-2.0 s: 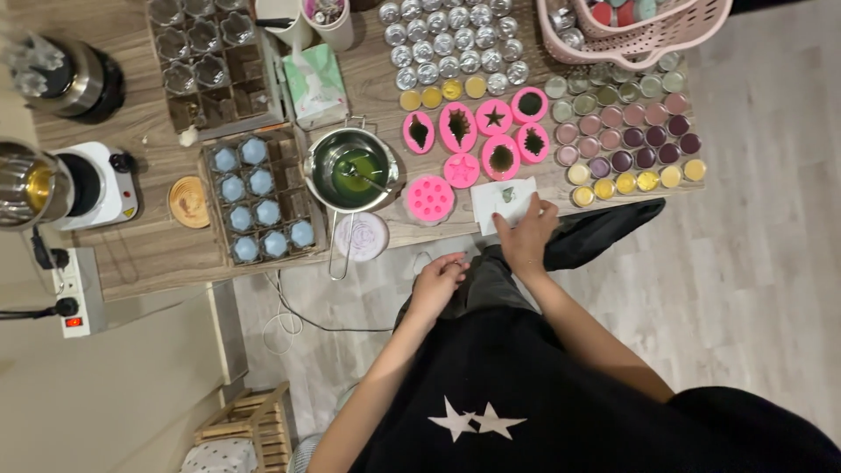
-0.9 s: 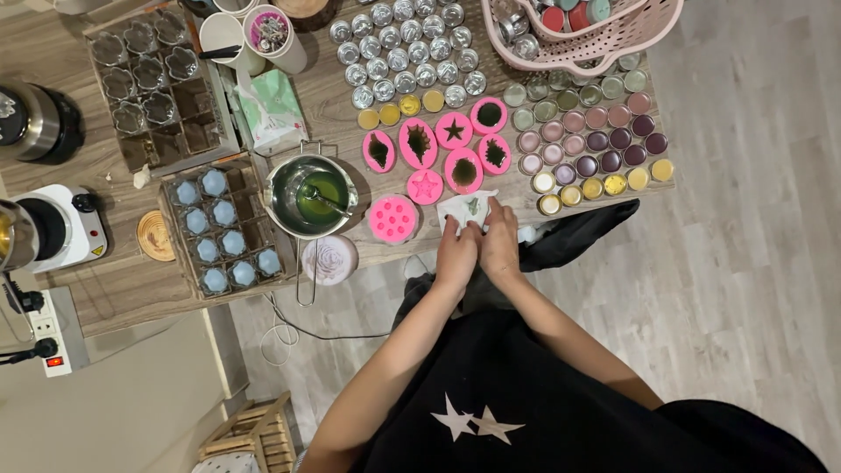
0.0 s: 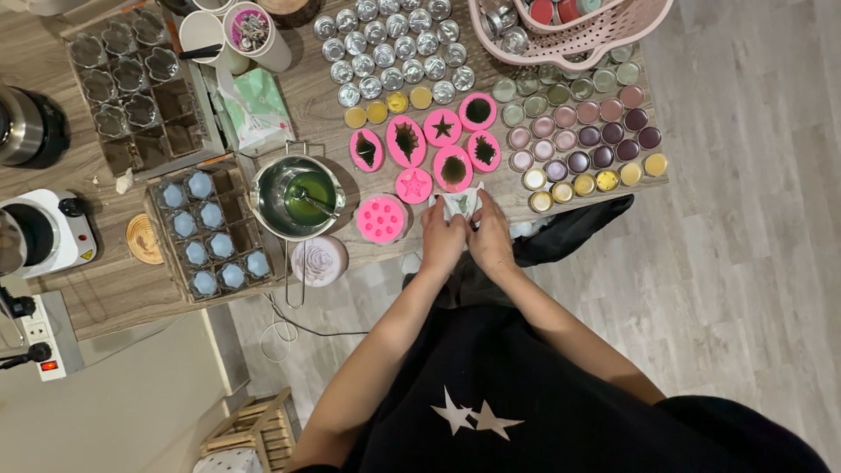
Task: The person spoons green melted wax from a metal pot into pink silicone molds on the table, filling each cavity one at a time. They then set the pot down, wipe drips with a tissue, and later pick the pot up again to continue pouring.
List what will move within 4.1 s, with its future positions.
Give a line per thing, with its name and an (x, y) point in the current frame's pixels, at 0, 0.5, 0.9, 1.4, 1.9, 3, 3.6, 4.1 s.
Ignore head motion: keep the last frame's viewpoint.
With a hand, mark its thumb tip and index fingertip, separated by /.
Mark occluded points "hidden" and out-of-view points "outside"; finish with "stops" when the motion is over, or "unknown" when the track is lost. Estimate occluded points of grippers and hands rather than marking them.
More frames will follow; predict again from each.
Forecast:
left hand: (456, 216)/(438, 198) (458, 218)/(443, 196) (457, 220)/(445, 197) (456, 220)/(452, 201) (461, 222)/(456, 205) (457, 241)/(442, 220) (453, 221)/(445, 199) (454, 217)/(448, 198)
right hand: (467, 225)/(484, 189) (467, 225)/(483, 191) (465, 229)/(476, 191) (465, 226)/(471, 192) stops

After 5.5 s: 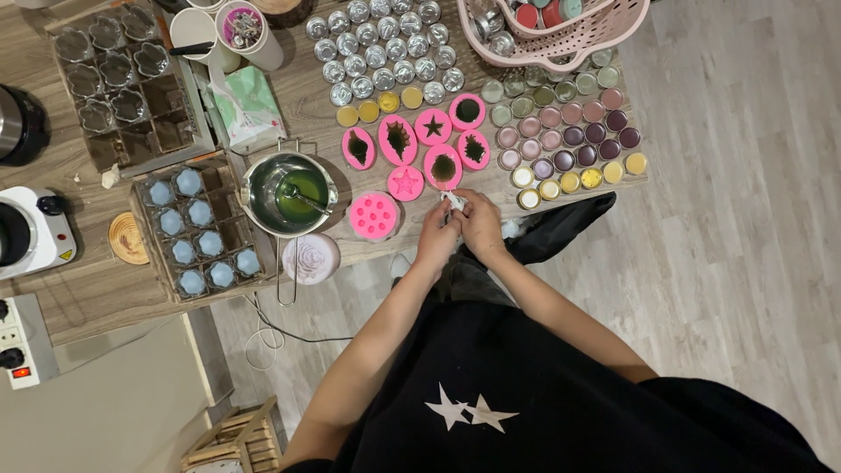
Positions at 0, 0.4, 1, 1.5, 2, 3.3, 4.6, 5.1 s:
green-stained white tissue: (453, 201) (459, 202) (493, 209) (494, 213) (529, 273) hidden hidden hidden
plain white tissue: (227, 100) (227, 100) (227, 100) (227, 100) (227, 100) (227, 100) (168, 74) (129, 30)
left hand: (456, 222)/(450, 198) (457, 227)/(454, 200) (472, 273)/(465, 248) (483, 262)/(469, 216) (449, 285)/(437, 258) (325, 323)/(353, 347) (157, 138)/(67, 90) (188, 116)/(171, 99)
right hand: (456, 213)/(455, 191) (461, 214)/(459, 197) (500, 215)/(500, 208) (509, 213)/(490, 205) (530, 271)/(529, 270) (404, 269)/(398, 269) (114, 73)/(128, 64) (90, 53)/(94, 48)

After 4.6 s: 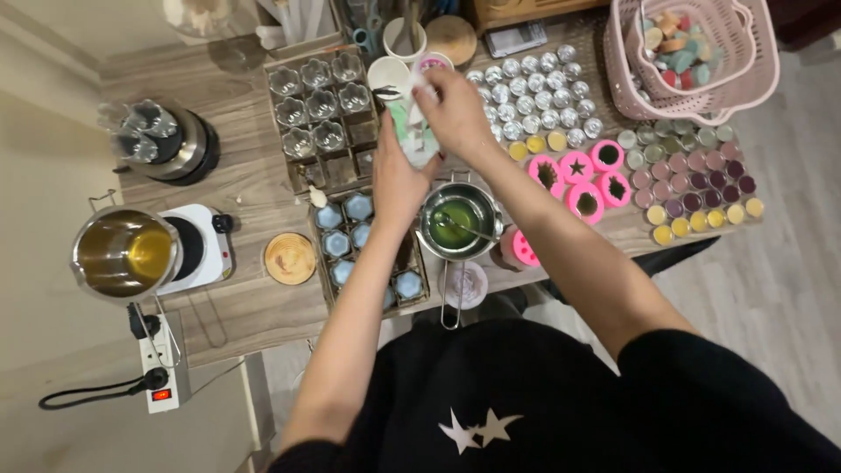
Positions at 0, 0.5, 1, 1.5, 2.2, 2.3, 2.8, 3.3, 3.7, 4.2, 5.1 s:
plain white tissue: (420, 102) (442, 63) (506, 217) (610, 297) (637, 306) (624, 298) (618, 301) (616, 302) (632, 247) (605, 235) (596, 239)
left hand: (438, 156)/(385, 108) (409, 140)/(402, 124) (478, 220)/(483, 206) (621, 298)/(623, 298) (644, 305)/(632, 302) (626, 298)/(614, 298) (623, 308)/(620, 304) (611, 291)/(619, 288) (620, 305)/(608, 285) (612, 328)/(601, 305) (592, 329)/(582, 308)
right hand: (415, 97)/(420, 91) (452, 80)/(444, 76) (568, 196)/(555, 186) (671, 268)/(663, 241) (673, 275)/(658, 276) (677, 264)/(655, 258) (642, 294)/(632, 281) (663, 266)/(623, 275) (652, 247)/(653, 235) (622, 236)/(623, 225) (616, 240)/(614, 232)

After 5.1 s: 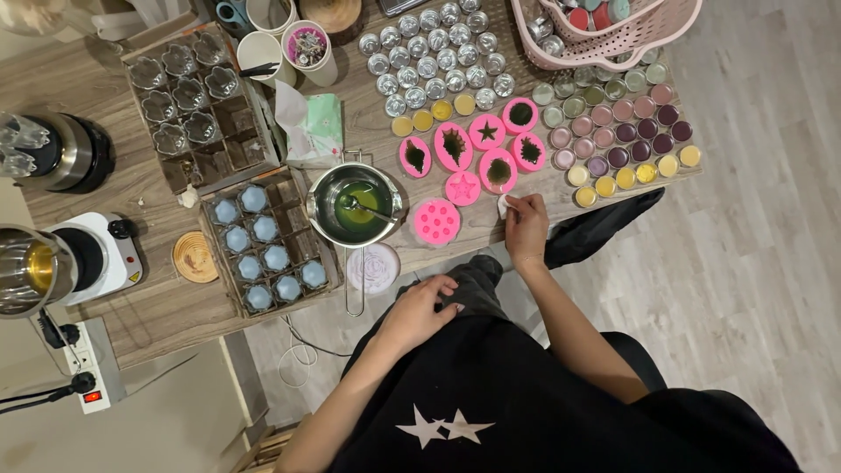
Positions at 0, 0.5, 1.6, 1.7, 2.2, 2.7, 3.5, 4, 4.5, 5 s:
plain white tissue: (503, 206) (519, 234) (487, 257) (486, 254) (505, 233) (512, 192) (513, 188) (515, 196) (498, 196) (493, 196)
left hand: (458, 308)/(453, 286) (470, 302)/(469, 281) (486, 260)/(484, 257) (481, 256)/(478, 255) (487, 250)/(477, 231) (475, 196)/(480, 191) (479, 179)/(489, 182) (497, 273)/(497, 294) (451, 275)/(455, 274) (449, 275)/(450, 276)
right hand: (512, 207)/(508, 198) (529, 226)/(515, 215) (500, 245)/(484, 250) (506, 238)/(484, 247) (514, 234)/(505, 229) (524, 191)/(510, 180) (523, 187)/(508, 176) (516, 201)/(518, 189) (500, 200)/(503, 194) (495, 202)/(497, 194)

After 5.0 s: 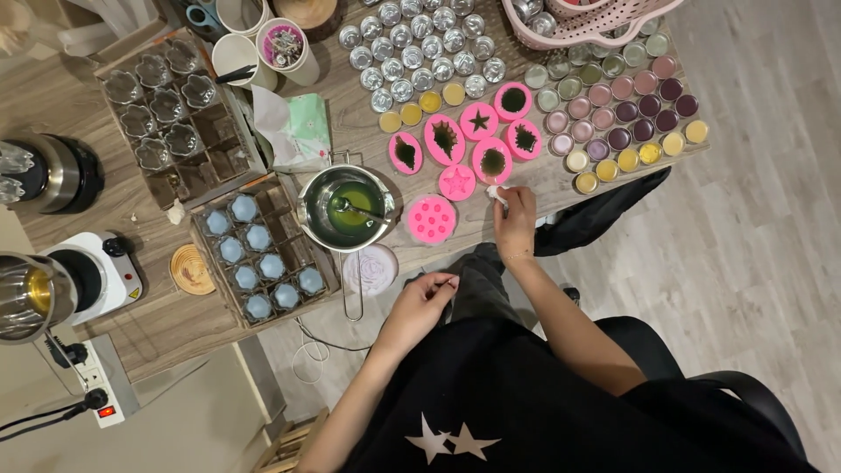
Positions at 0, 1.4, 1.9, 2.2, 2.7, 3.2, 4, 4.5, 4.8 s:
plain white tissue: (497, 194) (533, 226) (520, 214) (507, 197) (511, 197) (499, 218) (490, 194) (479, 208) (496, 199)
left hand: (456, 282)/(457, 282) (496, 269)/(499, 237) (478, 285)/(465, 252) (483, 284)/(473, 252) (470, 301)/(468, 264) (463, 306)/(462, 271) (469, 309)/(467, 277) (469, 306)/(468, 278) (507, 321)/(498, 320)
right hand: (499, 201)/(501, 193) (543, 229)/(524, 221) (531, 218)/(523, 209) (517, 199)/(510, 193) (513, 208)/(515, 194) (501, 229)/(501, 218) (497, 204)/(492, 194) (490, 215)/(483, 203) (506, 210)/(498, 199)

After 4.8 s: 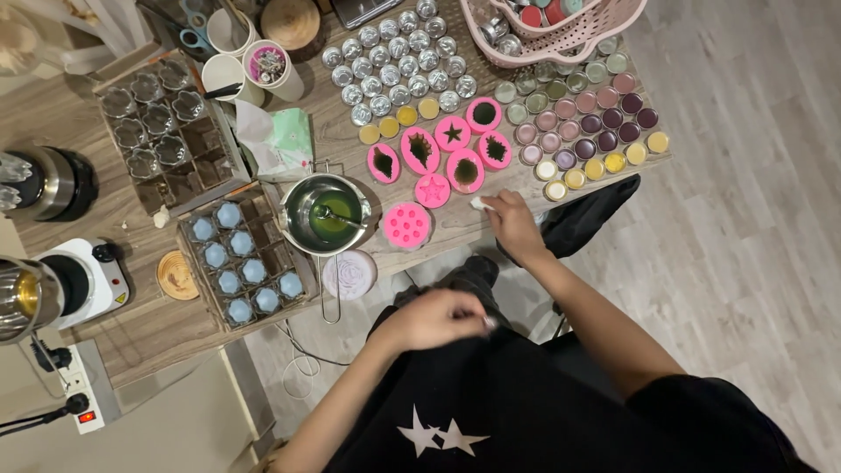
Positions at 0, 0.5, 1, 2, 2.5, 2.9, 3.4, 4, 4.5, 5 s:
plain white tissue: (478, 202) (458, 211) (454, 212) (465, 209) (485, 207) (512, 211) (513, 239) (558, 271) hidden hidden
left hand: (482, 317)/(475, 316) outside outside (460, 301)/(467, 299) (415, 284)/(424, 266) (424, 285)/(435, 266) (472, 272)/(483, 256) (499, 255)/(507, 242) (521, 260)/(524, 243) (469, 266)/(469, 256)
right hand: (488, 213)/(480, 202) (472, 219)/(460, 207) (466, 219)/(456, 206) (474, 222)/(466, 212) (493, 218)/(485, 207) (516, 221)/(514, 209) (520, 247)/(517, 238) (561, 272)/(562, 269) (585, 258)/(584, 251) (535, 247)/(531, 241)

